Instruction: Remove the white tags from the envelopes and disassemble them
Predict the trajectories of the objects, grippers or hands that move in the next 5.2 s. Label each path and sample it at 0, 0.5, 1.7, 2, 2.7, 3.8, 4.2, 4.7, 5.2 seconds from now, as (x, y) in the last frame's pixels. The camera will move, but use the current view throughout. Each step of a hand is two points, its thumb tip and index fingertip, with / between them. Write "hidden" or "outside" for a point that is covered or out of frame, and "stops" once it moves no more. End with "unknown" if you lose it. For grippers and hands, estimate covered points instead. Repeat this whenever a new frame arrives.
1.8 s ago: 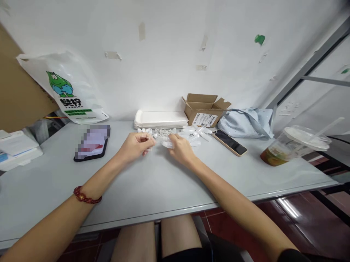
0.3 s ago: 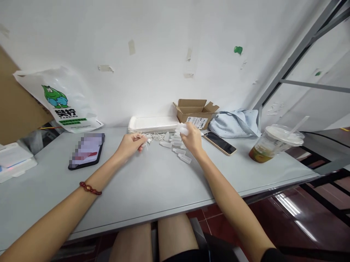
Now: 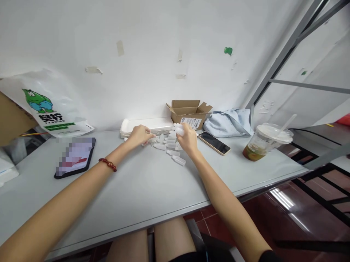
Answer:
left hand: (155, 136)/(152, 136) (145, 136)/(147, 139) (184, 160)/(174, 133) (183, 160)/(175, 137) stops
right hand: (180, 134)/(177, 127) (182, 128)/(183, 124) (175, 138)/(173, 133) (195, 123)/(188, 124) (194, 137)/(192, 138) (192, 135)/(190, 131) (181, 141)/(184, 139) (185, 140)/(185, 133) (197, 146)/(197, 142)

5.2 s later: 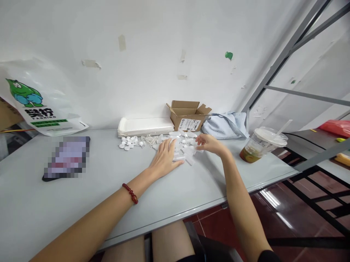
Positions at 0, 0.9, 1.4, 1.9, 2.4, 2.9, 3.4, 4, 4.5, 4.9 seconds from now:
bunch of small white-capped plastic bottles: hidden hidden hidden (202, 125) (189, 129) (177, 129) (159, 145) (161, 147) (157, 145) (157, 147)
left hand: (183, 161)/(178, 140) (183, 161)/(178, 140) (188, 169)/(191, 151) (190, 174)/(191, 155) (191, 173)/(190, 154) (165, 132)/(166, 134) (151, 141)/(155, 147) (155, 145)/(157, 145) (153, 145)/(152, 141) (154, 146)/(155, 139)
right hand: (197, 148)/(196, 143) (189, 152)/(192, 151) (191, 142)/(185, 141) (200, 127)/(201, 125) (190, 138)/(190, 132) (177, 135)/(179, 130) (155, 151)/(157, 143) (156, 156)/(157, 148) (151, 154)/(150, 145) (146, 161)/(146, 150)

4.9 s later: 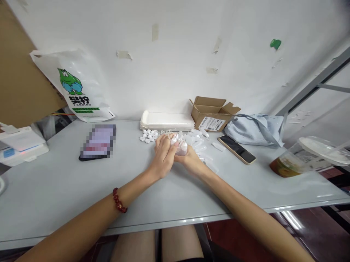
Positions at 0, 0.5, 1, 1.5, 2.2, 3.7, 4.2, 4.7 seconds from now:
left hand: (176, 142)/(177, 135) (184, 153)/(180, 134) (184, 151)/(180, 137) (175, 139)/(175, 142) (176, 142)/(176, 143) (173, 136)/(171, 140) (163, 128)/(161, 133) (176, 138)/(173, 142)
right hand: (168, 157)/(168, 146) (171, 151)/(174, 144) (174, 151)/(175, 144) (174, 152)/(177, 144) (173, 153)/(178, 147) (172, 158)/(173, 152) stops

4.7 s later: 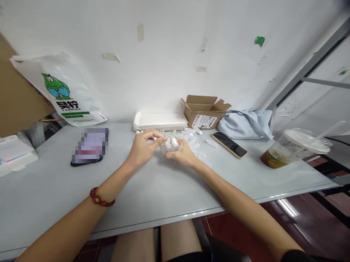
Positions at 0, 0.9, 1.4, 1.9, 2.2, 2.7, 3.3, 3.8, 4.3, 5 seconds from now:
bunch of small white-capped plastic bottles: (171, 145) (169, 145) (171, 147) (168, 145) (174, 142) (173, 143) (195, 126) (197, 127) (203, 126) (202, 127)
left hand: (168, 137)/(166, 141) (164, 137)/(161, 142) (169, 142)/(168, 146) (164, 138)/(163, 144) (170, 144)/(170, 147) (167, 142)/(167, 147) (178, 147)/(178, 147) (202, 187)/(210, 169) (209, 212)/(221, 186) (209, 204)/(212, 170)
right hand: (166, 155)/(168, 149) (168, 152)/(169, 148) (171, 152)/(170, 147) (171, 149)/(170, 144) (175, 148)/(175, 143) (174, 147)/(173, 143) (184, 130)/(189, 129) (191, 126)/(196, 127) (198, 123)/(203, 124) (197, 123)/(202, 125)

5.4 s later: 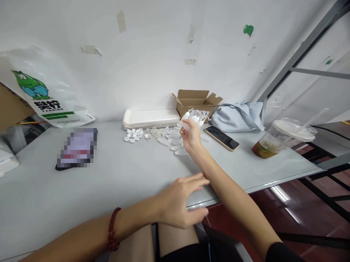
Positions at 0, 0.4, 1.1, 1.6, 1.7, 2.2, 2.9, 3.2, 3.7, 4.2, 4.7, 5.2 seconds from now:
bunch of small white-capped plastic bottles: (191, 122) (169, 131) (166, 137) (166, 137) (167, 136) (165, 137) (159, 141) (165, 137) (160, 144) (161, 143) stops
left hand: (205, 212)/(213, 181) (155, 132)/(156, 133) (155, 138)/(155, 139) (155, 136)/(156, 140) (155, 137)/(158, 138) (155, 137)/(157, 139) (145, 132)/(140, 140) (131, 127)/(131, 126) (155, 139)/(155, 144) (155, 136)/(151, 146) (155, 140)/(154, 144) (156, 140)/(153, 144)
right hand: (183, 120)/(189, 122) (162, 137)/(166, 136) (160, 147)/(164, 145) (161, 147)/(164, 144) (162, 146)/(164, 144) (160, 148)/(163, 144) (159, 150)/(160, 142) (159, 148)/(162, 144) (157, 155)/(159, 152) (158, 153)/(160, 149) stops

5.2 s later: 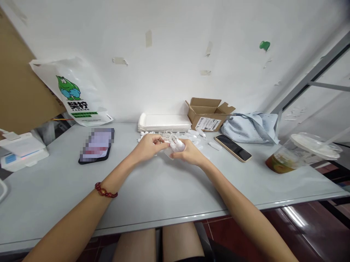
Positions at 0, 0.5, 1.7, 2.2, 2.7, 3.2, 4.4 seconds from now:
handful of small white caps: hidden hidden hidden (159, 145) (159, 146) (160, 147) (152, 143)
left hand: (170, 145)/(166, 148) (166, 144)/(164, 153) (173, 145)/(173, 141) (172, 146)/(171, 146) (172, 144)/(167, 151) (173, 147)/(171, 150) (160, 134)/(160, 139)
right hand: (172, 157)/(173, 151) (173, 155)/(175, 151) (172, 154)/(173, 151) (174, 152)/(177, 148) (175, 152)/(176, 147) (176, 152)/(174, 145) (181, 145)/(179, 137)

